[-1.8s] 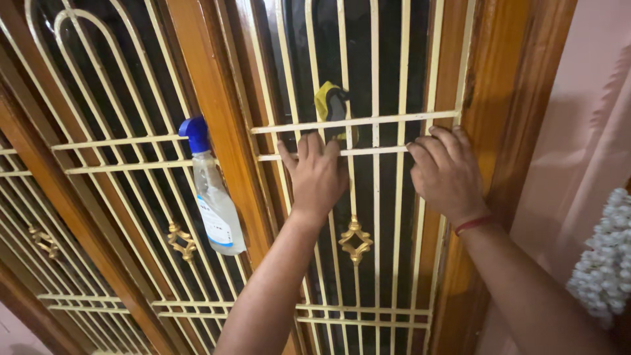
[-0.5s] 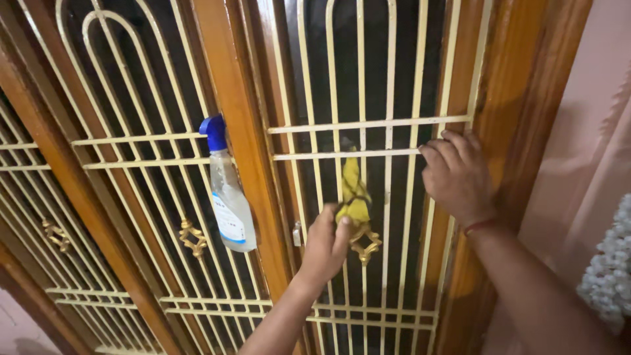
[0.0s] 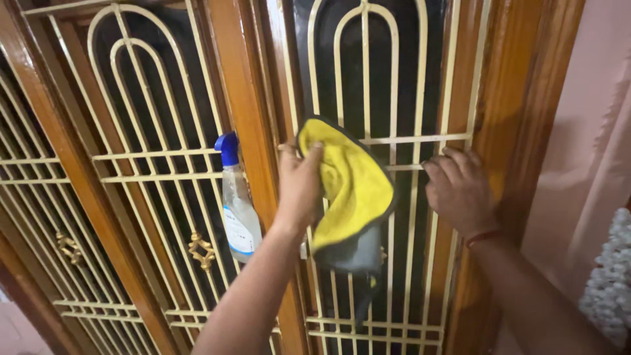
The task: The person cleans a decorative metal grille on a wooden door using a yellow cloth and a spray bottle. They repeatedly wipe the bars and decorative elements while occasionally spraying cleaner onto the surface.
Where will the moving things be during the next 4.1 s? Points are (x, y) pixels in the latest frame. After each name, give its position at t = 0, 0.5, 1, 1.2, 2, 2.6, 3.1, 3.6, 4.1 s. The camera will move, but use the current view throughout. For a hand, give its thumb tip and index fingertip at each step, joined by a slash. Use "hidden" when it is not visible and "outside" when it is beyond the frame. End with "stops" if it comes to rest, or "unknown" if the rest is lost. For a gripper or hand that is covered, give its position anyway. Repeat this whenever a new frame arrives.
yellow and grey cloth: (350, 197) (292, 142) (337, 156) (339, 154) (326, 159) (318, 177) (348, 166) (321, 173) (326, 193)
left hand: (317, 145)/(310, 136) (316, 113)/(302, 105) (349, 162)/(351, 129) (361, 168)/(358, 121) (328, 156)/(329, 133) (355, 168)/(356, 160) (400, 169)/(394, 132) (358, 164)/(344, 133) (324, 169)/(318, 144)
right hand: (433, 178)/(426, 164) (434, 180)/(429, 166) (437, 175)/(430, 166) (434, 177)/(429, 163) (441, 176)/(441, 163) stops

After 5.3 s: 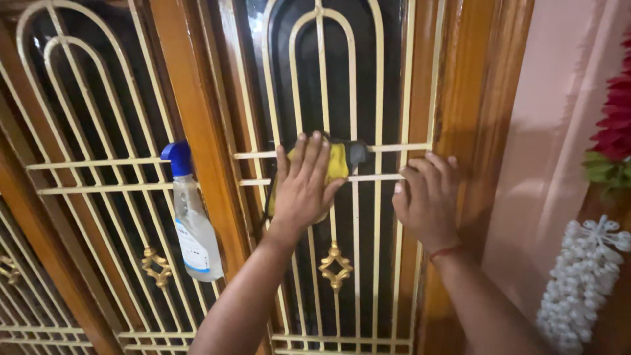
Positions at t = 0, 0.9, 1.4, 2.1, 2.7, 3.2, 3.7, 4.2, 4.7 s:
yellow and grey cloth: (323, 166) (368, 182) (268, 195) (287, 190) stops
left hand: (345, 179)/(329, 138) (372, 197)/(397, 175) (269, 204)/(271, 172) (287, 177)/(290, 157) (289, 177)/(295, 167) (294, 163)/(278, 137) (289, 186)/(289, 166) (289, 172)/(275, 148) (284, 179)/(282, 165)

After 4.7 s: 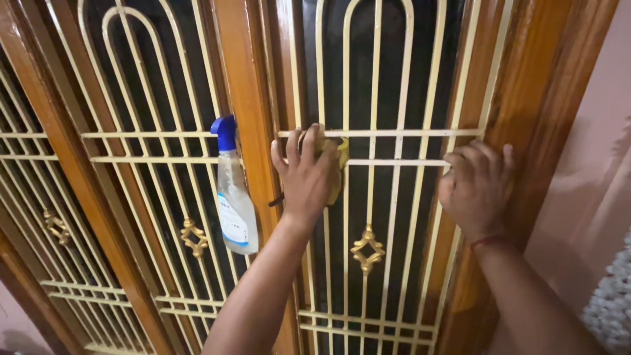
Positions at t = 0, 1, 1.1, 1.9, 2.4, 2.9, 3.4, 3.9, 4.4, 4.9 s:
yellow and grey cloth: (330, 168) (333, 170) (333, 172) (357, 248) (467, 152) (344, 171) (433, 170) (437, 165) (488, 129) (448, 156)
left hand: (330, 158)/(330, 144) (330, 167)/(323, 138) (328, 168)/(323, 150) (346, 218)/(341, 228) (304, 195)/(301, 183) (315, 159)/(312, 136) (322, 166)/(316, 135) (321, 164)/(316, 136) (316, 165)/(309, 137) (316, 164)/(308, 135)
right hand: (455, 170)/(450, 156) (457, 174)/(452, 159) (457, 173)/(453, 159) (362, 255)/(367, 226) (456, 175)/(484, 144) (306, 182)/(304, 154) (441, 180)/(443, 173) (442, 178)/(434, 155) (484, 149)/(498, 117) (445, 182)/(436, 157)

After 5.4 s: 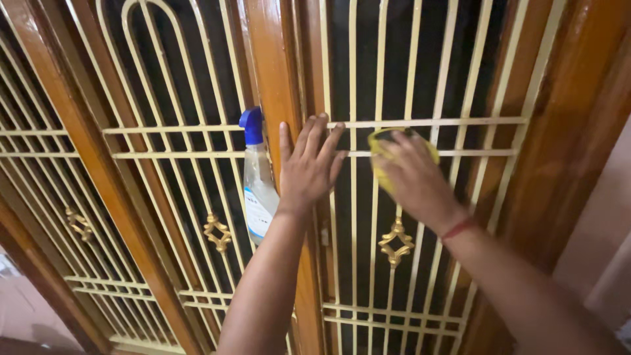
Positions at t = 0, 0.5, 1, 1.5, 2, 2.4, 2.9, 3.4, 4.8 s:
yellow and grey cloth: (396, 156) (469, 166) (388, 161) (431, 165) (478, 175) (471, 187) (461, 210) (467, 191) (444, 244)
left hand: (343, 154)/(339, 124) (343, 154)/(338, 125) (344, 155)/(336, 124) (344, 156)/(337, 125) (345, 155)/(339, 127) (346, 152)/(338, 124) (346, 151)/(336, 124) (379, 183)/(369, 149) (376, 183)/(361, 153)
right hand: (379, 177)/(378, 154) (453, 176)/(461, 144) (360, 194)/(372, 152) (421, 188)/(421, 152) (463, 187)/(463, 168) (464, 188)/(464, 173) (459, 224)/(456, 197) (473, 201)/(470, 169) (452, 252)/(445, 227)

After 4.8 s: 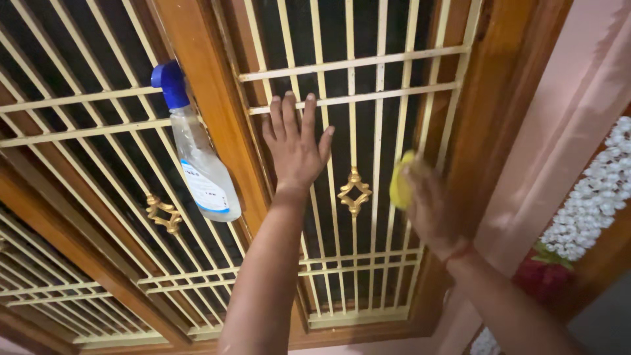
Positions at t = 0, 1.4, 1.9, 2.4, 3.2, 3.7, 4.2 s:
yellow and grey cloth: (404, 179) (394, 144) (392, 135) (393, 138) (387, 131) (386, 222) (398, 204)
right hand: (411, 185)/(404, 163) (382, 156)/(383, 144) (384, 149)/(389, 126) (383, 140)/(401, 109) (396, 130)/(391, 110) (383, 232)/(384, 224) (410, 201)/(413, 185)

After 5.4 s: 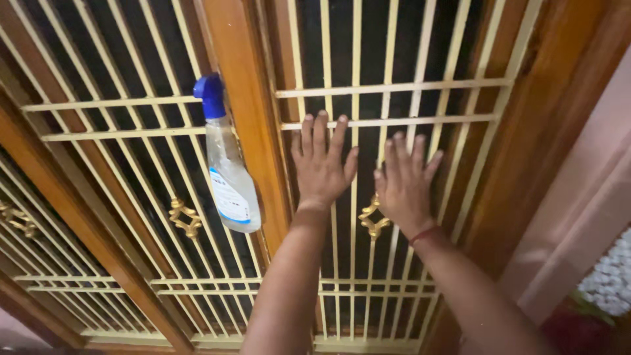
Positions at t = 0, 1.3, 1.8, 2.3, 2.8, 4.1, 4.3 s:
yellow and grey cloth: hidden (377, 146) (376, 156) (377, 141) (381, 144) (387, 131) (385, 134)
left hand: (355, 147)/(342, 117) (383, 157)/(366, 131) (370, 196)/(372, 159) (374, 165)/(365, 159) (370, 169)/(378, 144) (378, 155)/(373, 128) (366, 165)/(374, 134)
right hand: (381, 170)/(391, 141) (451, 107)/(453, 86) (442, 117)/(446, 86) (435, 127)/(443, 91) (417, 141)/(437, 105) (430, 141)/(446, 108) (429, 144)/(442, 110)

